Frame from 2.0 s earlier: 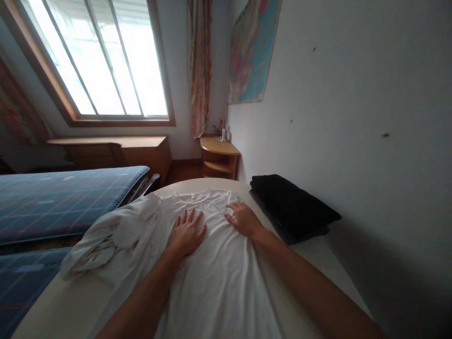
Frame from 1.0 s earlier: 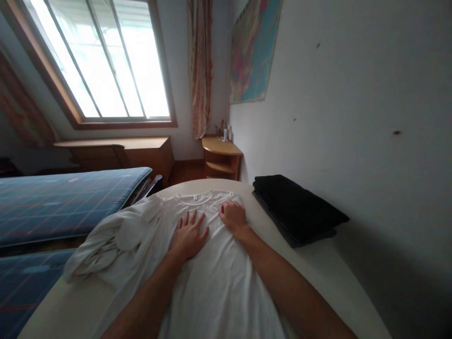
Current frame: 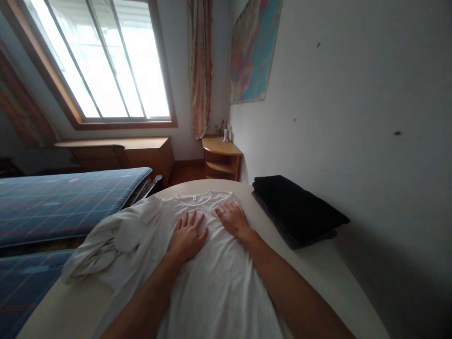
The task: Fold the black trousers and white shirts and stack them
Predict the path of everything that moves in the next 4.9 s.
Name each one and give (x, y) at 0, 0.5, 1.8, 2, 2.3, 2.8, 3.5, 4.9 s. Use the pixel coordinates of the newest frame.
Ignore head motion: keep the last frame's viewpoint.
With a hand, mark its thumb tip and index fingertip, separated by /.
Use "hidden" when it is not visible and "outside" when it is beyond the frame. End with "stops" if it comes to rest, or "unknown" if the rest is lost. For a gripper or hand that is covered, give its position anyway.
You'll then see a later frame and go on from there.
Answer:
white T-shirt: (210, 264) (210, 266) (217, 273) (217, 273) (216, 274) (210, 272) (190, 277) (184, 286)
right hand: (216, 210)/(219, 204) (243, 203)/(243, 206) (255, 263)/(242, 249) (257, 262)/(241, 243) (254, 262)/(240, 241) (243, 264)/(234, 238) (220, 332)/(210, 281) unknown

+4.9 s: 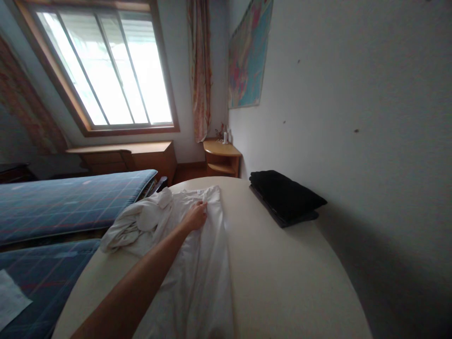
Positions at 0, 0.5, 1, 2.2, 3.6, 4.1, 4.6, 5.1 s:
white T-shirt: (195, 259) (197, 258) (196, 258) (216, 247) (207, 228) (212, 238) stops

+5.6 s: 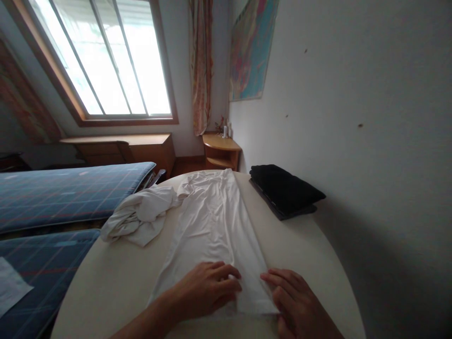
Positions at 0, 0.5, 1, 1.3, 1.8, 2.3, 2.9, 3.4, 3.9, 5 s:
white T-shirt: (213, 231) (213, 230) (213, 230) (214, 230) (214, 229) (215, 228) (228, 233) (240, 241) (237, 240) (234, 243)
left hand: (234, 299)/(238, 294) (234, 301)/(239, 299) (234, 309)/(244, 303) (232, 320)/(246, 307) (235, 315)/(247, 305) (229, 305)/(247, 284) (224, 315)/(241, 290) unknown
right hand: (290, 315)/(273, 304) (292, 324)/(269, 304) (268, 318)/(266, 313) (250, 252)/(243, 247) (247, 219)/(246, 209) (228, 238)/(226, 221) (249, 249)/(244, 229) (271, 276)/(260, 247) (249, 240)/(246, 233) (212, 226)/(211, 214)

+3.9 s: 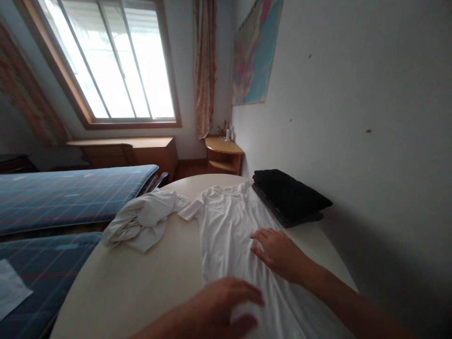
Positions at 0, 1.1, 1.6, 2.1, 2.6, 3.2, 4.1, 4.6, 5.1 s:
white T-shirt: (240, 249) (237, 251) (239, 235) (231, 244) (228, 241) (229, 242) (235, 226) (230, 237) (234, 238)
left hand: (243, 285)/(254, 272) (180, 206)/(175, 194) (177, 202)/(177, 197) (176, 206)/(178, 208) (166, 214)/(175, 211) (163, 201)/(166, 202) (175, 199)/(173, 202) (201, 205)/(192, 210) (194, 220)/(196, 211)
right hand: (252, 249)/(250, 241) (215, 233)/(213, 220) (197, 261)/(190, 243) (200, 207)/(198, 202) (200, 200)/(199, 197) (195, 201)/(197, 194) (181, 209)/(184, 199) (199, 199)/(200, 196) (214, 200)/(216, 192)

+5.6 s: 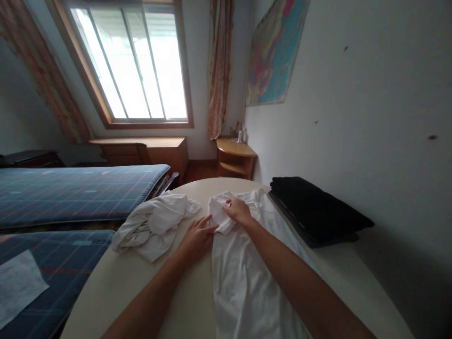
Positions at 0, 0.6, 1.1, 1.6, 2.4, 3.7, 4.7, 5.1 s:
white T-shirt: (249, 254) (241, 257) (242, 256) (246, 258) (247, 264) (243, 257) (249, 252) (258, 255)
left hand: (210, 235)/(219, 227) (211, 240)/(221, 227) (214, 233)/(213, 217) (207, 234)/(211, 217) (205, 221)/(204, 218) (207, 224)/(207, 220) (222, 237)/(223, 225) (239, 260)/(244, 236)
right hand: (224, 207)/(226, 203) (212, 198)/(210, 194) (208, 207)/(205, 201) (211, 214)/(213, 205) (208, 229)/(212, 212) (216, 213)/(215, 211) (228, 201)/(226, 204) (239, 204)/(237, 194)

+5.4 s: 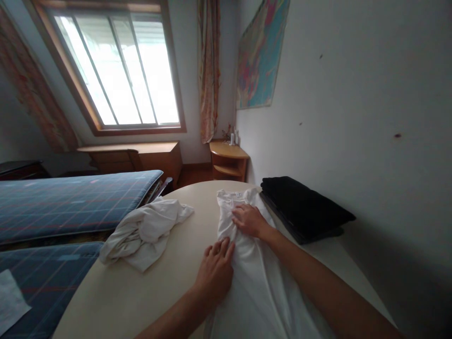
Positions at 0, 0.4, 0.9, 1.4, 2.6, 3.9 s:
white T-shirt: (253, 256) (244, 256) (244, 256) (242, 259) (245, 258) (235, 241)
left hand: (225, 265)/(234, 245) (207, 254)/(221, 236) (194, 280)/(204, 264) (201, 288)/(214, 285) outside/(255, 328) (196, 312)/(210, 286)
right hand: (234, 218)/(231, 211) (232, 222)/(231, 211) (230, 218)/(227, 210) (231, 219)/(225, 212) (236, 214)/(231, 212) (228, 266)/(221, 255)

